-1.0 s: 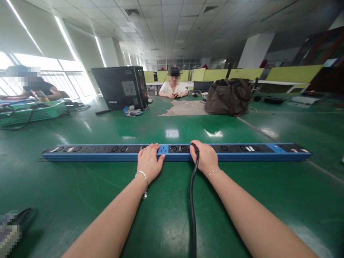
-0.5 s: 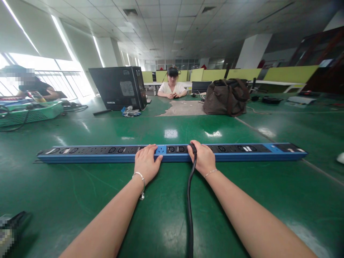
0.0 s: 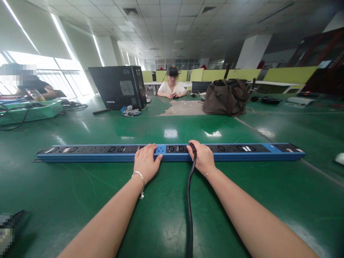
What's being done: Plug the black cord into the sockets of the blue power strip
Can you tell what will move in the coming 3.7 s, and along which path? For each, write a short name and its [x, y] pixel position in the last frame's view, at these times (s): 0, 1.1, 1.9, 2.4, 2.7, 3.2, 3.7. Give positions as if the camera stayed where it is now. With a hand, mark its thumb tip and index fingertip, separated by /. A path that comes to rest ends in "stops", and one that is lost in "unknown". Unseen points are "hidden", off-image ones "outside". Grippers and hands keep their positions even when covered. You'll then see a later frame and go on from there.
black power cord with plug: [189, 188] [251, 191] [242, 190] [239, 191] stops
right hand: [188, 146]/[188, 143] [238, 139]/[233, 138] [231, 147]/[228, 143] stops

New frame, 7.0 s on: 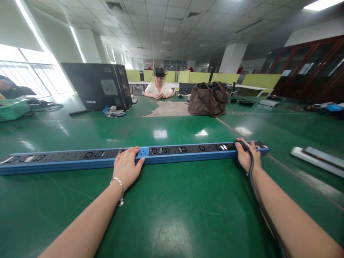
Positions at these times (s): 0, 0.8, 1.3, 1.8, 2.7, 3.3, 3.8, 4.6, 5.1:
black power cord with plug: [253, 186] [256, 191] [256, 190] [281, 190] [264, 188] [264, 185] [261, 184] [266, 190] [269, 191]
right hand: [237, 144]/[235, 140] [237, 145]/[236, 142] [238, 145]/[238, 144] [267, 139]/[262, 138] [246, 143]/[245, 142] [249, 146]/[248, 141] [247, 143]/[245, 142] [246, 144]/[243, 142] [243, 143]/[249, 149]

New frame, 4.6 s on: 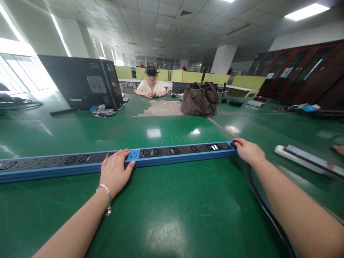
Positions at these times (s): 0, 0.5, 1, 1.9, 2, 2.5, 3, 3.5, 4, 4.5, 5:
black power cord with plug: [253, 186] [255, 187] [258, 185] [250, 186] [250, 187] [248, 186] [250, 188] [242, 180] [242, 178] [250, 181] [254, 179]
right hand: [235, 143]/[232, 141] [232, 143]/[237, 148] [244, 136]/[241, 142] [226, 142]/[227, 143] [226, 142]/[227, 143] [226, 142]/[226, 143] [225, 142]/[226, 144] [226, 142]/[229, 143] [226, 141]/[231, 148] [227, 142]/[233, 148] [234, 139]/[234, 145]

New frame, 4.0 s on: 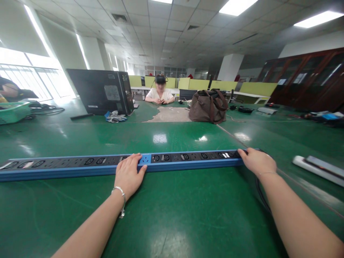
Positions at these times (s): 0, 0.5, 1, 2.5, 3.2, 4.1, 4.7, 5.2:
black power cord with plug: [259, 191] [268, 194] [273, 192] [238, 195] [238, 195] [235, 193] [235, 193] [242, 196]
right hand: [239, 150]/[245, 157] [240, 150]/[246, 157] [248, 147]/[248, 154] [213, 152]/[214, 154] [213, 151]/[213, 154] [214, 152]/[213, 151] [213, 152]/[213, 151] [227, 143]/[225, 143]

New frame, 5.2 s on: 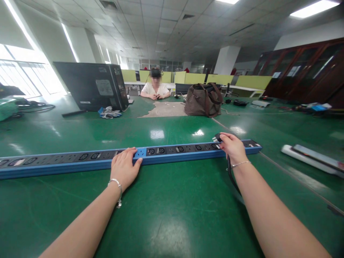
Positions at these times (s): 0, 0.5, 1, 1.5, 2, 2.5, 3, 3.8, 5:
black power cord with plug: [233, 183] [204, 184] [193, 183] [193, 183] [191, 182] [190, 183] [188, 188] [185, 186] [178, 184]
right hand: [220, 134]/[219, 135] [181, 141]/[178, 140] [172, 144]/[170, 144] [173, 143]/[171, 143] [172, 144]/[170, 143] [175, 144]/[172, 143] [170, 146]/[169, 146] [170, 147]/[169, 147] [182, 174]/[174, 167]

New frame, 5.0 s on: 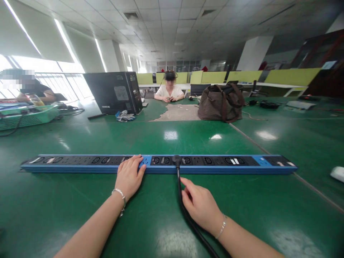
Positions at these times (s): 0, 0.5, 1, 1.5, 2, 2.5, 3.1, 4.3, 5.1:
black power cord with plug: [181, 199] [181, 199] [181, 199] [181, 199] [181, 199] [178, 197] [178, 189] [132, 194] [137, 192]
left hand: [144, 166]/[143, 159] [144, 166]/[144, 160] [143, 170]/[142, 159] [142, 172]/[142, 159] [143, 173]/[143, 162] [180, 164]/[183, 157] [177, 165]/[182, 156] [145, 160]/[148, 153] [149, 162]/[152, 154]
right hand: [184, 192]/[178, 181] [196, 178]/[191, 168] [189, 170]/[189, 159] [190, 170]/[190, 160] [185, 170]/[181, 157] [182, 171]/[183, 157] [178, 169]/[179, 156] stops

